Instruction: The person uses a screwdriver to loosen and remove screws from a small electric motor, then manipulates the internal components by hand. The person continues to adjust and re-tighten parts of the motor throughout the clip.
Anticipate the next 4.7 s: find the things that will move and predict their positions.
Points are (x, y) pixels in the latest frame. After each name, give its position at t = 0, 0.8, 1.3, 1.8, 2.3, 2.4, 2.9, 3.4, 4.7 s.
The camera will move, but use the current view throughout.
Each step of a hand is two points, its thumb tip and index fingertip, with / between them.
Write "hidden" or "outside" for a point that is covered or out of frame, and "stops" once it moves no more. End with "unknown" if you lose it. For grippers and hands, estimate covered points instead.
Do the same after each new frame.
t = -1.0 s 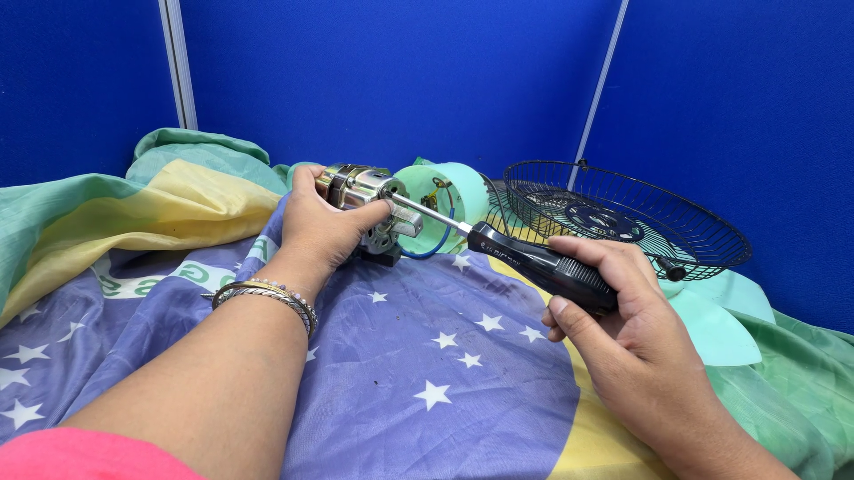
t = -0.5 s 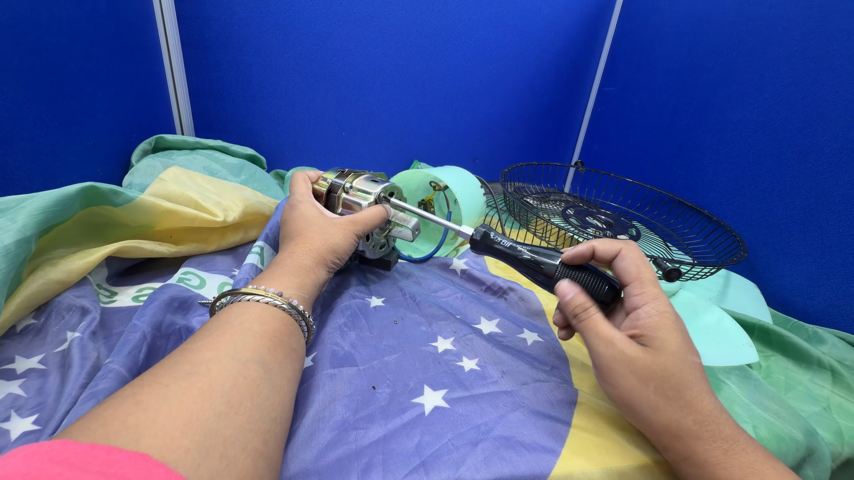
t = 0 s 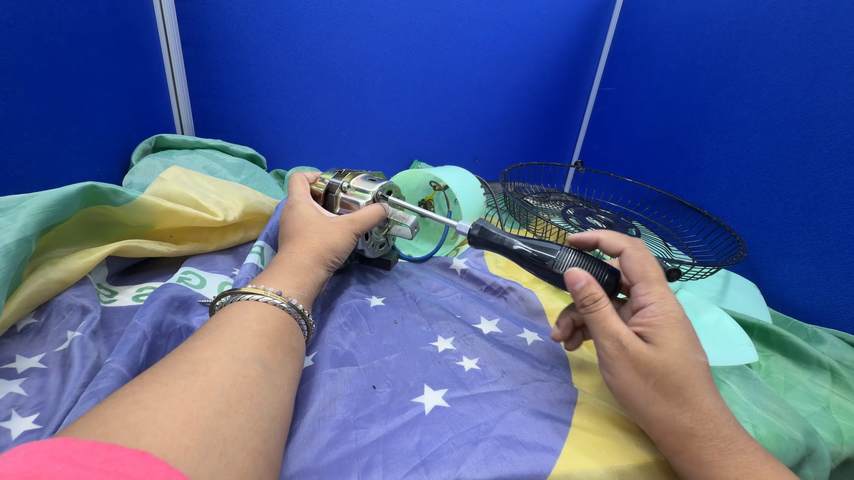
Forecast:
right hand: (577, 281)/(572, 252) (593, 269)/(580, 286) (572, 287)/(576, 230) (587, 273)/(575, 234) (591, 271)/(577, 258) (587, 265)/(571, 271) (564, 290)/(563, 232) (572, 282)/(569, 235) (584, 257)/(558, 247)

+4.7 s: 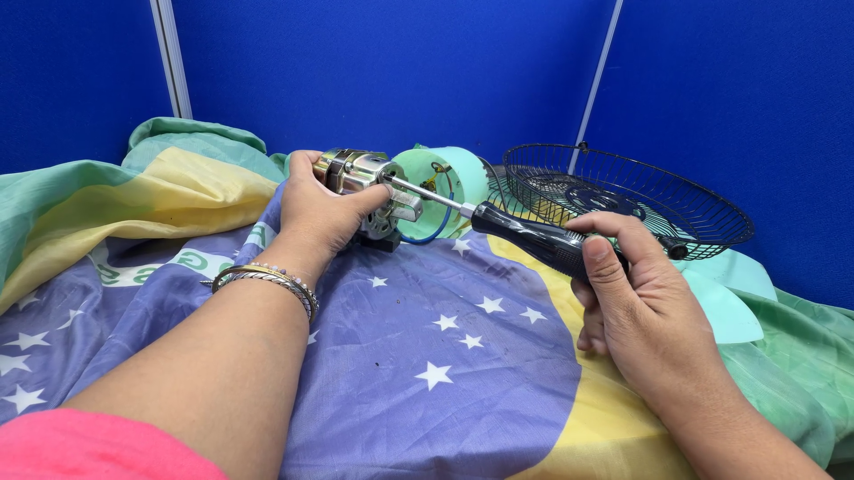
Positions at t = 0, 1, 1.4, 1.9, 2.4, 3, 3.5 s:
right hand: (590, 238)/(563, 229) (584, 257)/(576, 224) (567, 278)/(567, 215) (592, 247)/(569, 225) (592, 250)/(580, 260) (569, 256)/(562, 235) (559, 283)/(572, 234)

